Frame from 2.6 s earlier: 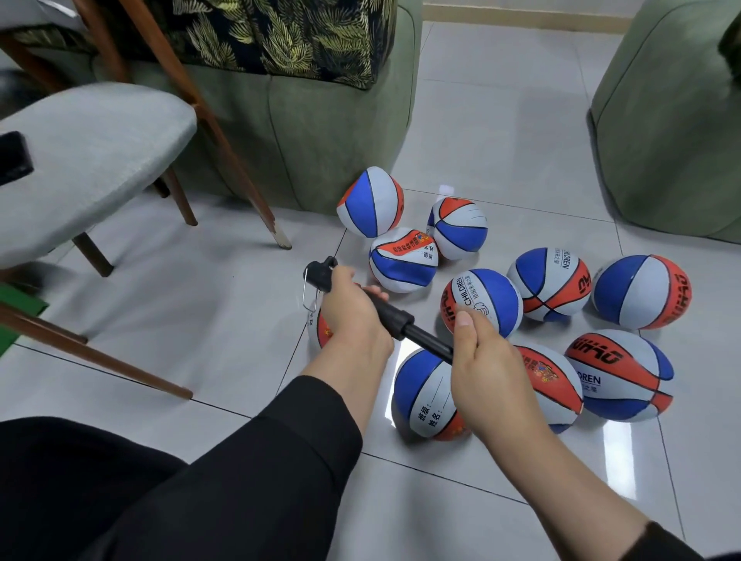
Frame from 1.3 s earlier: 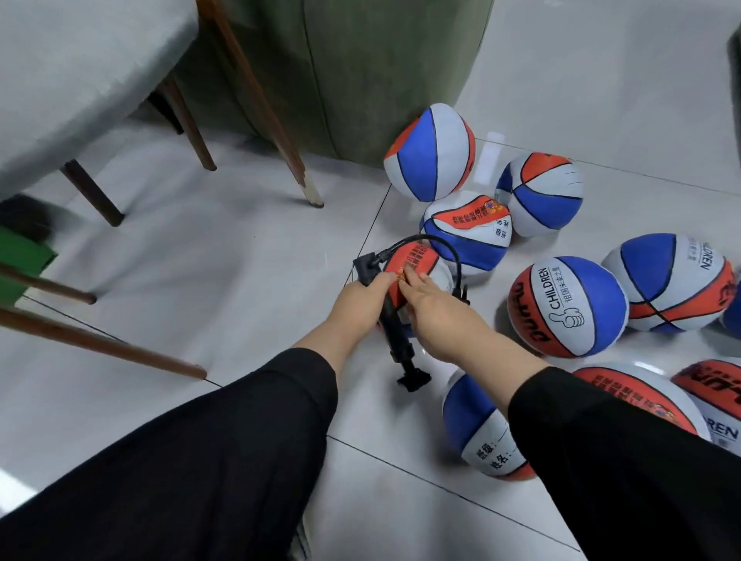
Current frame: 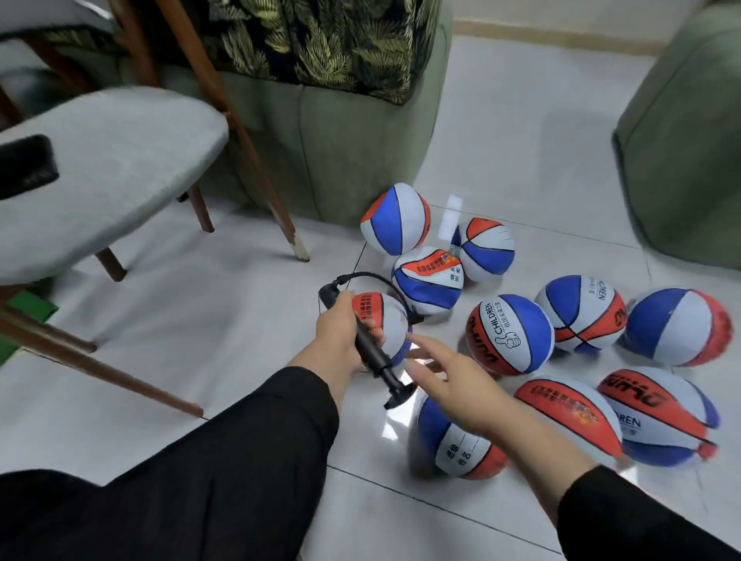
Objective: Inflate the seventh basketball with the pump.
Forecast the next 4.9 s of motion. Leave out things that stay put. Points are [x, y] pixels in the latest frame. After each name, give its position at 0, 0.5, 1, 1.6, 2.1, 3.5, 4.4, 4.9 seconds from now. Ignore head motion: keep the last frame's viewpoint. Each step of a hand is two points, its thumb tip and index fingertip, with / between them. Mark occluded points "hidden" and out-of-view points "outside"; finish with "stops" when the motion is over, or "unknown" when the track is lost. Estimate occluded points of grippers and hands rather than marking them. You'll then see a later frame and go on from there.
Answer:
black hand pump with hose: [365, 344] [426, 370] [420, 364] [430, 357] [428, 367] [398, 362] [403, 350] [414, 349]
left hand: [362, 295]/[367, 315] [422, 321]/[429, 336] [408, 321]/[410, 331] [419, 321]/[421, 326] [415, 327]/[420, 340] [372, 326]/[375, 330] [381, 315]/[384, 319] [402, 316]/[402, 321]
right hand: [404, 362]/[402, 333] [482, 393]/[472, 375] [505, 397]/[482, 410] [484, 374]/[472, 377] [500, 373]/[489, 368] [495, 371]/[487, 355] [511, 367]/[502, 348] [484, 362]/[483, 339]

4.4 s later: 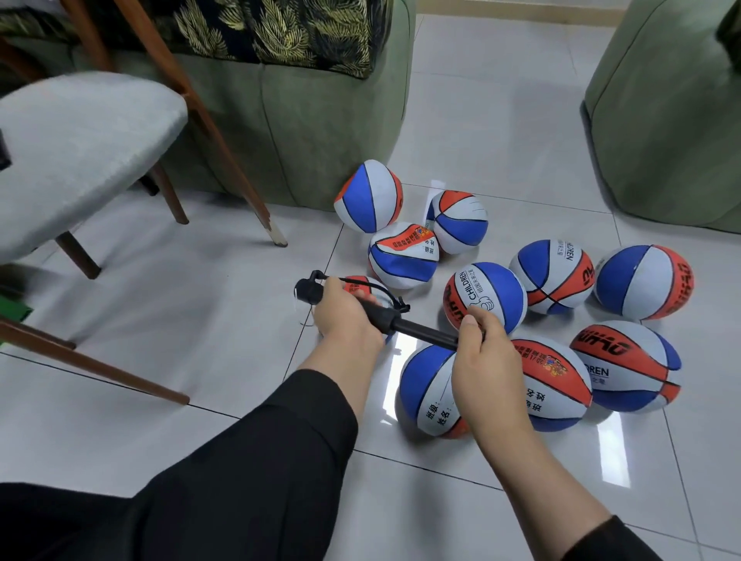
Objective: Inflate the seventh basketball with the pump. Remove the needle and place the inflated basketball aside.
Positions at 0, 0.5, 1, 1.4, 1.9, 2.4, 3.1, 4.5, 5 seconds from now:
black hand pump with hose: [373, 313] [382, 311] [374, 315] [386, 323] [349, 321] [373, 317] [346, 307] [326, 317] [324, 312]
red, white and blue basketball: [358, 312] [358, 312] [358, 312] [358, 312] [358, 312] [358, 312] [354, 299] [376, 325] [376, 325]
left hand: [351, 283]/[355, 287] [371, 281]/[371, 287] [352, 286]/[354, 289] [378, 292]/[385, 300] [353, 281]/[352, 290] [381, 269]/[381, 284] [350, 264]/[353, 275] [328, 276]/[329, 292] [335, 265]/[329, 278]
right hand: [473, 318]/[467, 303] [447, 314]/[447, 296] [485, 317]/[474, 303] [443, 313]/[450, 300] [437, 284]/[437, 281] [418, 300]/[415, 288] [369, 301]/[383, 302] [403, 271]/[403, 270] [405, 285]/[401, 285]

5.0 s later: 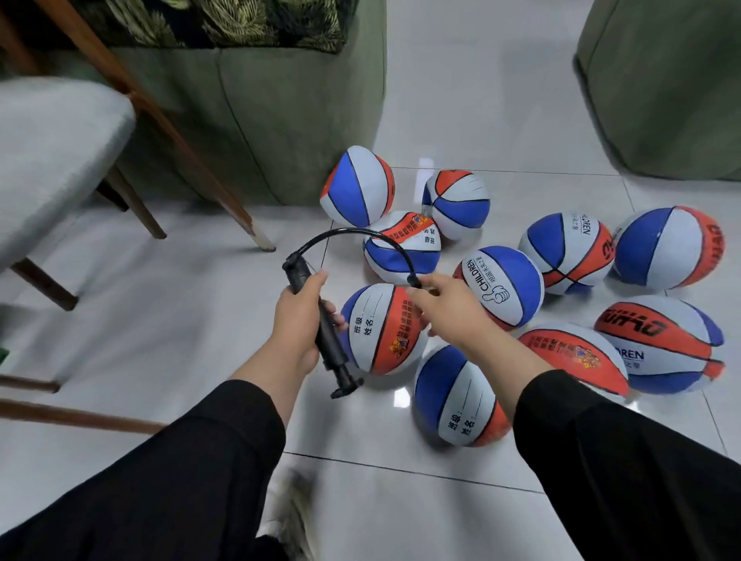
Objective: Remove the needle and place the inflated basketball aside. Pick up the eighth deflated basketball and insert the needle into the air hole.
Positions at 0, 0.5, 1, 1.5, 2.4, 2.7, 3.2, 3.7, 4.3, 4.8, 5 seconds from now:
black hand pump with hose: [322, 329] [338, 341] [353, 354] [337, 342] [360, 336] [373, 330] [428, 333] [523, 309] [604, 330] [586, 359] [581, 358]
red, white and blue basketball: [463, 394] [463, 394] [463, 394] [465, 392] [465, 385] [499, 318] [706, 221] outside [711, 303] [699, 312] [698, 308]
left hand: [327, 274]/[323, 289] [334, 285]/[332, 290] [369, 321]/[364, 310] [349, 316]/[342, 320] [375, 314]/[369, 315] [387, 307]/[385, 299] [442, 308]/[436, 309] [545, 287]/[538, 294] [626, 304]/[615, 311] [606, 328]/[593, 335] [598, 326]/[583, 332]
right hand: [410, 287]/[406, 287] [394, 348]/[398, 370] [387, 381]/[383, 394] [431, 411]/[460, 351] [449, 399]/[471, 323] [511, 310]/[533, 252] [723, 216]/outside outside outside [719, 306]/outside [699, 326]/[728, 281]

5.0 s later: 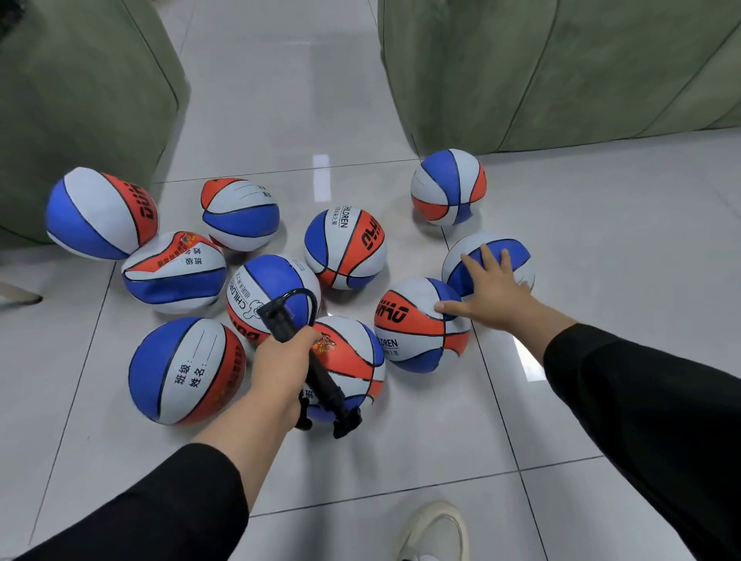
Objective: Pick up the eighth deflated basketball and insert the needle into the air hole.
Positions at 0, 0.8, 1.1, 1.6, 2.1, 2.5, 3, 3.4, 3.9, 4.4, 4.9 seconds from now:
black hand pump with hose: [309, 368] [310, 369] [206, 365] [77, 394] [7, 345] outside outside outside outside outside outside
deflated red, white and blue basketball: [101, 214] [101, 214] [101, 214] [101, 214] [99, 214] [128, 215] [94, 159] [122, 152] [33, 229] [9, 230] [16, 221]
left hand: [321, 331]/[315, 338] [319, 330]/[314, 337] [206, 325]/[212, 331] [79, 358]/[80, 365] [4, 311]/[11, 317] outside outside outside outside outside outside
right hand: [435, 303]/[465, 254] [427, 294]/[455, 248] [318, 266]/[319, 226] [122, 326]/[140, 307] [40, 220]/[102, 192] [40, 201]/[117, 169] [19, 128]/[75, 110] [20, 109]/[69, 67] outside outside outside

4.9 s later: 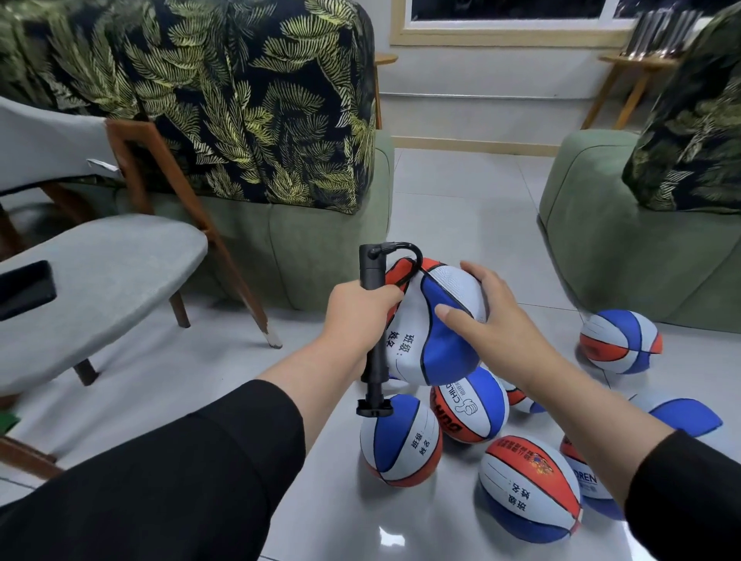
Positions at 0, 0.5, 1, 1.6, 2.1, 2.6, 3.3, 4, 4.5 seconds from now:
black hand pump with hose: [374, 329] [372, 324] [373, 327] [380, 309] [378, 335] [365, 310] [392, 283] [480, 248] [483, 252]
deflated red, white and blue basketball: [428, 322] [413, 302] [417, 307] [441, 310] [420, 323] [385, 310] [402, 312] [402, 303] [394, 271]
left hand: [397, 295]/[390, 299] [382, 291]/[376, 294] [385, 292]/[381, 295] [393, 245]/[396, 265] [403, 282]/[406, 295] [370, 247]/[363, 273] [366, 225]/[381, 269] [364, 274]/[382, 273] [336, 267]/[350, 233]
right hand: [441, 306]/[459, 261] [419, 282]/[419, 272] [430, 263]/[447, 235] [460, 295]/[473, 252] [439, 302]/[441, 261] [363, 333]/[393, 321] [398, 306]/[424, 320] [461, 267]/[476, 289] [451, 253]/[447, 283]

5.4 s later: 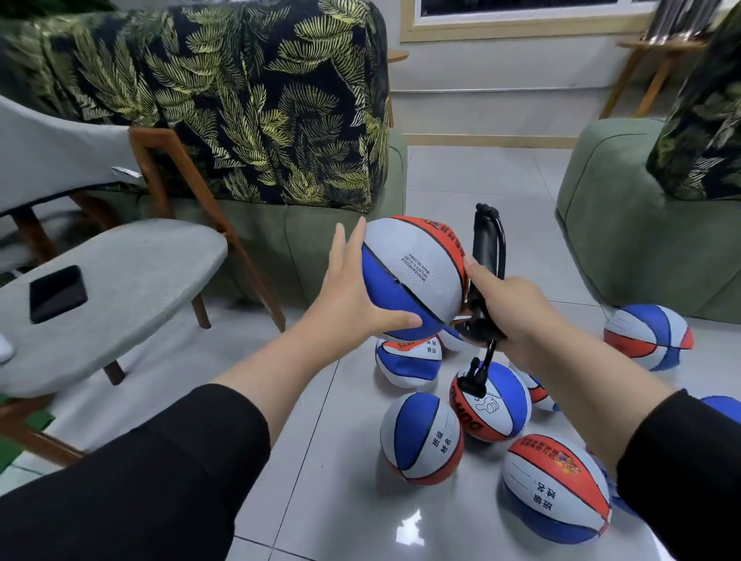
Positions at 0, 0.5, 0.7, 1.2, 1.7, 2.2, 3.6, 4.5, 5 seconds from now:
black hand pump with hose: [486, 275] [400, 360] [372, 430] [377, 514] [377, 521] [376, 523] [370, 553] outside outside
deflated red, white and blue basketball: [409, 279] [315, 348] [281, 420] [307, 479] [321, 487] [327, 482] [304, 500] [295, 513] [319, 503]
left hand: [415, 324]/[361, 222] [328, 368]/[290, 287] [300, 437]/[277, 357] [319, 499]/[312, 425] [340, 505]/[362, 470] [373, 494]/[384, 476] [311, 533]/[287, 454] [310, 536]/[278, 467] [337, 512]/[307, 454]
right hand: [461, 256]/[458, 296] [374, 353]/[384, 386] [353, 426]/[364, 446] [380, 517]/[378, 532] [374, 516]/[385, 526] [376, 495]/[387, 512] outside [337, 539]/[331, 541] [364, 501]/[353, 502]

